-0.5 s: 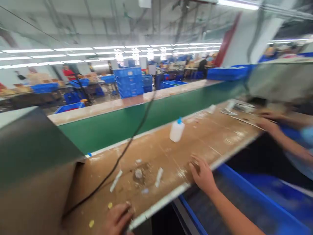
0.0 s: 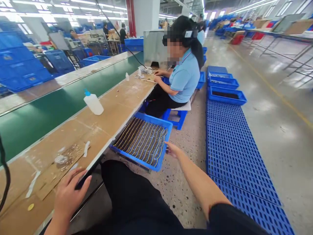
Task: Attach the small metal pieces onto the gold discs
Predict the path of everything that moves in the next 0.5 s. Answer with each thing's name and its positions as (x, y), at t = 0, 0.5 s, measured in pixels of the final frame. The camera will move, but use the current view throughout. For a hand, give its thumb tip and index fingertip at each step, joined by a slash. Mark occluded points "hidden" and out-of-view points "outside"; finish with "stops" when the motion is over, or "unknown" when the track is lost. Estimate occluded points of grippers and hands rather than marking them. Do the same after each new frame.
left hand: (89, 176)/(87, 172) (98, 161)/(98, 159)

